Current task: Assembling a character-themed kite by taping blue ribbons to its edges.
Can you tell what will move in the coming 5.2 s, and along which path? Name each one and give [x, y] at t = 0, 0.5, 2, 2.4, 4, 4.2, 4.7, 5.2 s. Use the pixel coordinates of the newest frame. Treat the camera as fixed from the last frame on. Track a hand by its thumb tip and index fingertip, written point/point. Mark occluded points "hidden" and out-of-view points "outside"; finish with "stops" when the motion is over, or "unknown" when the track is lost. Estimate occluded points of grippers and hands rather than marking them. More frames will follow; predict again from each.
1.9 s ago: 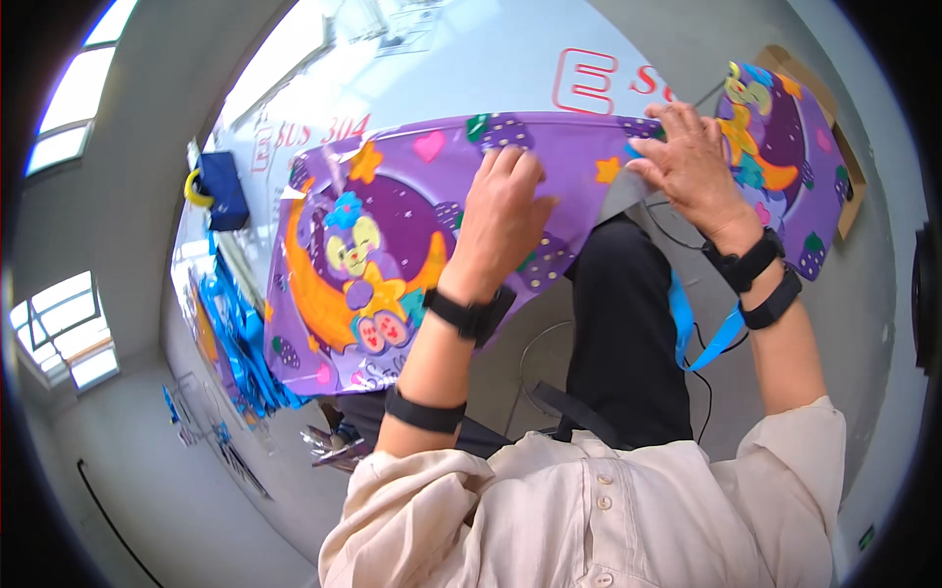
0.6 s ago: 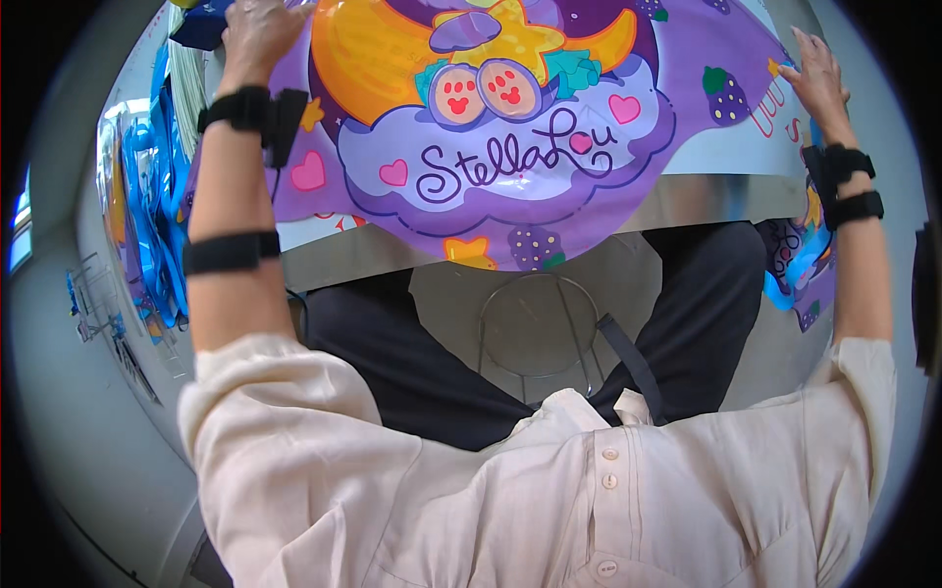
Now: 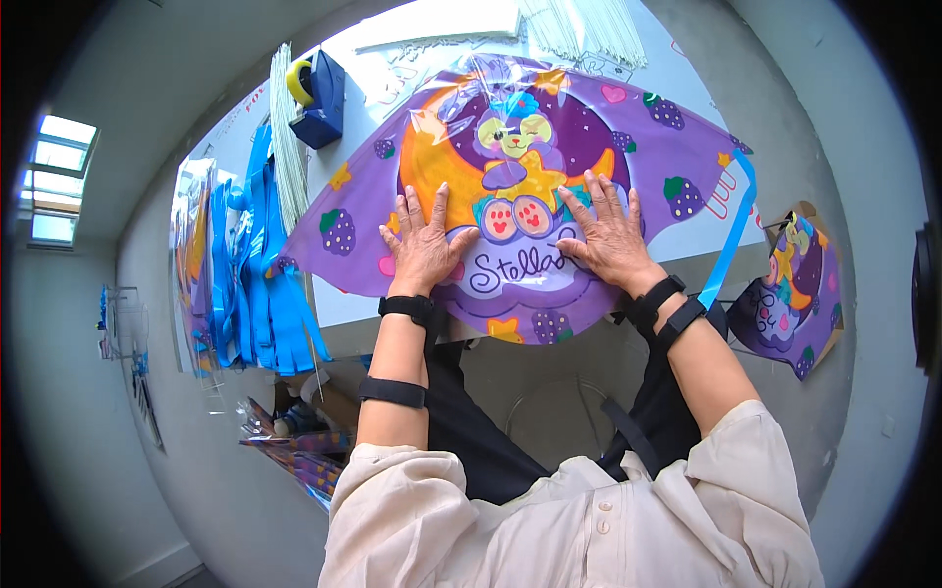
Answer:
purple cartoon kite: [518, 191] [515, 184] [508, 174] stops
blue ribbon strip: hidden hidden hidden [336, 391] [383, 396] [374, 409] [344, 452] [424, 511]
right hand: [558, 242]/[565, 189] [568, 185]/[576, 140] [536, 333]/[534, 264] unknown

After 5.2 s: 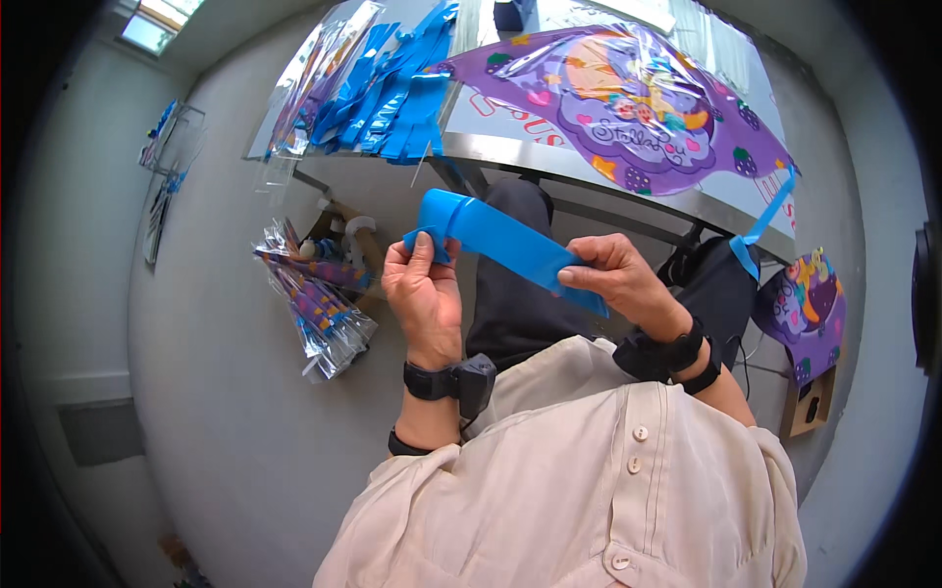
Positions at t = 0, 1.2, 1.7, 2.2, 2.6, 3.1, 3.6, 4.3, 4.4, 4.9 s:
blue ribbon strip: [500, 238] [626, 254] [623, 252] [634, 254] [624, 224] [616, 206] stops
left hand: [418, 234]/[419, 239] [620, 230]/[618, 251] [597, 217]/[600, 218] [613, 237]/[607, 217] [617, 215]/[617, 207] [609, 209]/[615, 194] stops
right hand: [561, 277]/[570, 280] [649, 244]/[650, 247] [650, 241]/[654, 247] [662, 236]/[664, 241] [640, 205]/[644, 207] [628, 209]/[628, 201] [627, 210]/[627, 196] [626, 213]/[628, 195] [626, 212]/[628, 194] [624, 221]/[628, 197]

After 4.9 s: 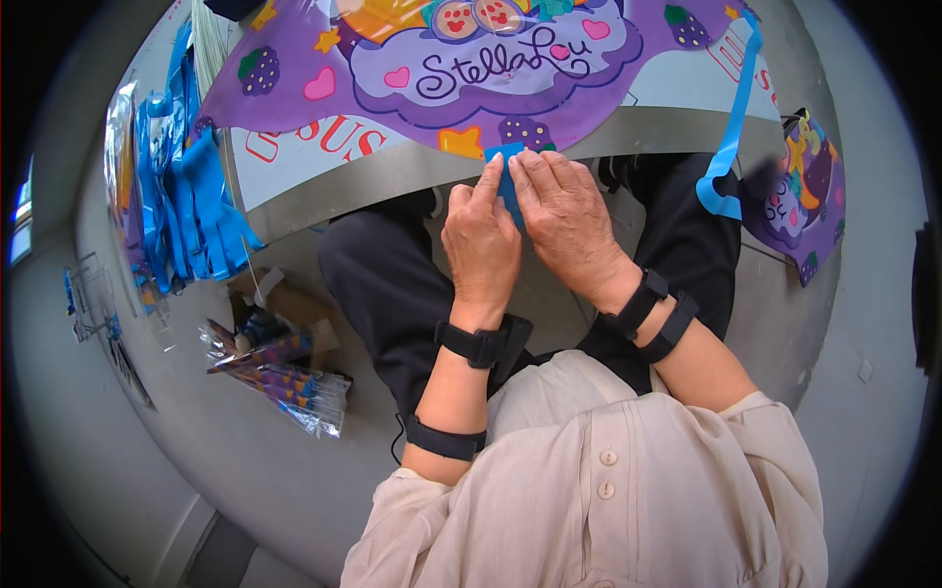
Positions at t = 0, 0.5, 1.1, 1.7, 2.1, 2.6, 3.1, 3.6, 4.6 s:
blue ribbon strip: [506, 169] [507, 163] [515, 171] [496, 177] [503, 158] [509, 154] [517, 151] [502, 185] [509, 157]
piece of clear tape: hidden hidden hidden [207, 39] [464, 78] [503, 145] [500, 144] hidden hidden
left hand: [495, 200]/[497, 158] [451, 165]/[448, 116] outside [225, 19]/[223, 21] [447, 76]/[448, 72] [496, 143]/[496, 141] [502, 145]/[476, 143] [502, 148]/[463, 140] [217, 230]/[211, 236]
right hand: [531, 202]/[523, 163] [531, 211]/[523, 167] [541, 218]/[528, 175] [534, 224]/[519, 180] [536, 213]/[522, 166] [535, 209]/[520, 166] [532, 208]/[518, 164] [529, 177]/[509, 136] [512, 234]/[475, 223]

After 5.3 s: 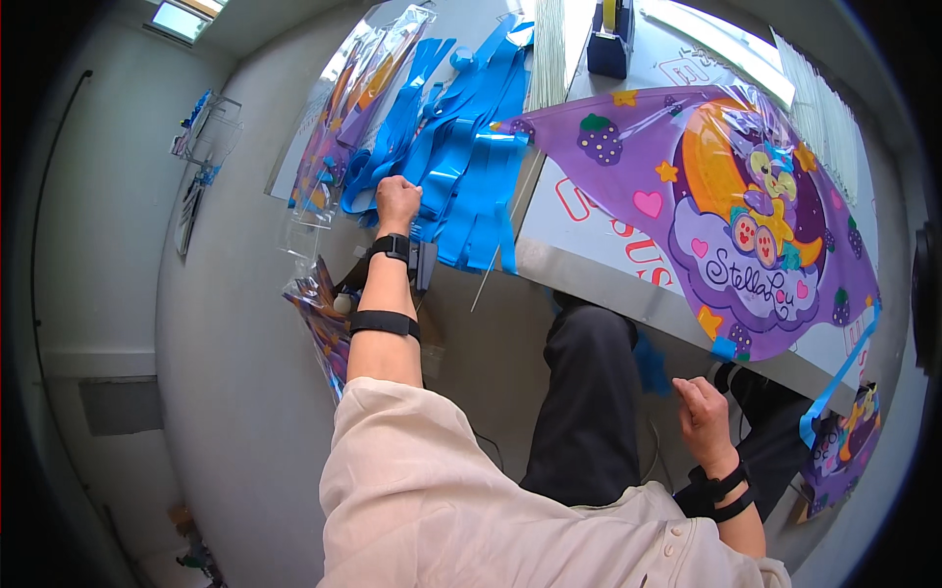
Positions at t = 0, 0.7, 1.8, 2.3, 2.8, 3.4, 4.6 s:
blue ribbon strip: hidden hidden hidden hidden [416, 183] [544, 228] [764, 432]
left hand: [423, 186]/[417, 192] [444, 198]/[431, 195] [440, 208]/[425, 205] [437, 197]/[427, 193] [413, 187]/[414, 183] [548, 239]/[540, 238] [539, 176]/[530, 165]
right hand: [691, 400]/[681, 382] [686, 399]/[676, 384] [688, 402]/[679, 384] [685, 402]/[676, 385] [691, 398]/[682, 381] [607, 255]/[579, 269] [779, 407]/[775, 375]

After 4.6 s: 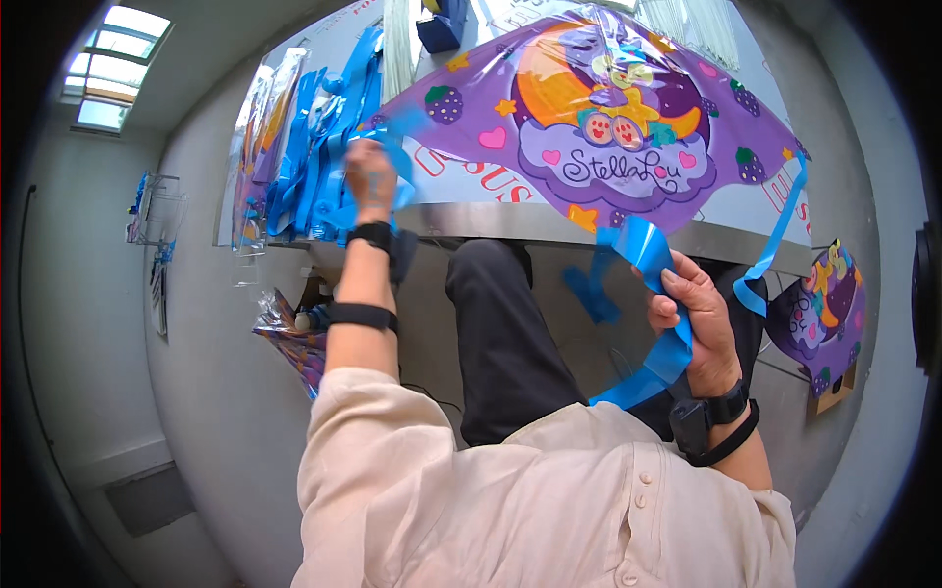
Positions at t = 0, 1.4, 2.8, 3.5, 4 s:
blue ribbon strip: [665, 301] [672, 341] [668, 337] [659, 360] [669, 322]
left hand: [398, 157]/[388, 151] [674, 327]/[669, 336] [669, 319]/[662, 324] [665, 315]/[660, 327] [669, 299]/[659, 319]
right hand: [669, 269]/[652, 241] [704, 329]/[703, 288] [696, 308]/[683, 329] [674, 328]/[672, 326] [683, 313]/[647, 281]

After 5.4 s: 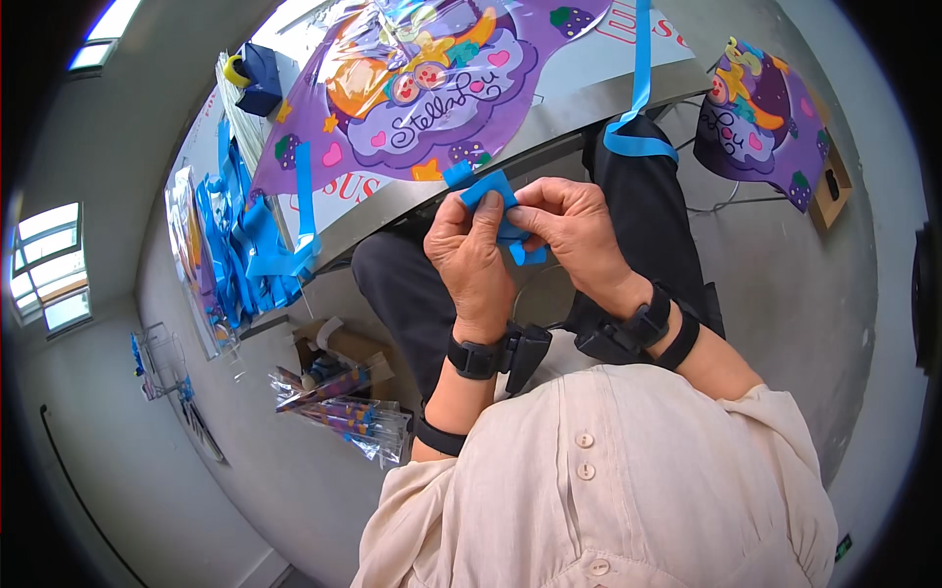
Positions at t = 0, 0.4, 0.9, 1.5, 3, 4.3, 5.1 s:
blue ribbon strip: [497, 206] [513, 205] [532, 201] [531, 192] [502, 167] stops
left hand: [494, 196]/[499, 190] [505, 211]/[502, 197] [532, 221]/[523, 189] [541, 218]/[528, 188] [494, 181]/[492, 166] [490, 193]/[492, 156] [498, 195]/[492, 156]
right hand: [512, 205]/[508, 207] [531, 175]/[535, 207] [544, 171]/[539, 187] [552, 171]/[541, 183] [511, 167]/[509, 175] stops

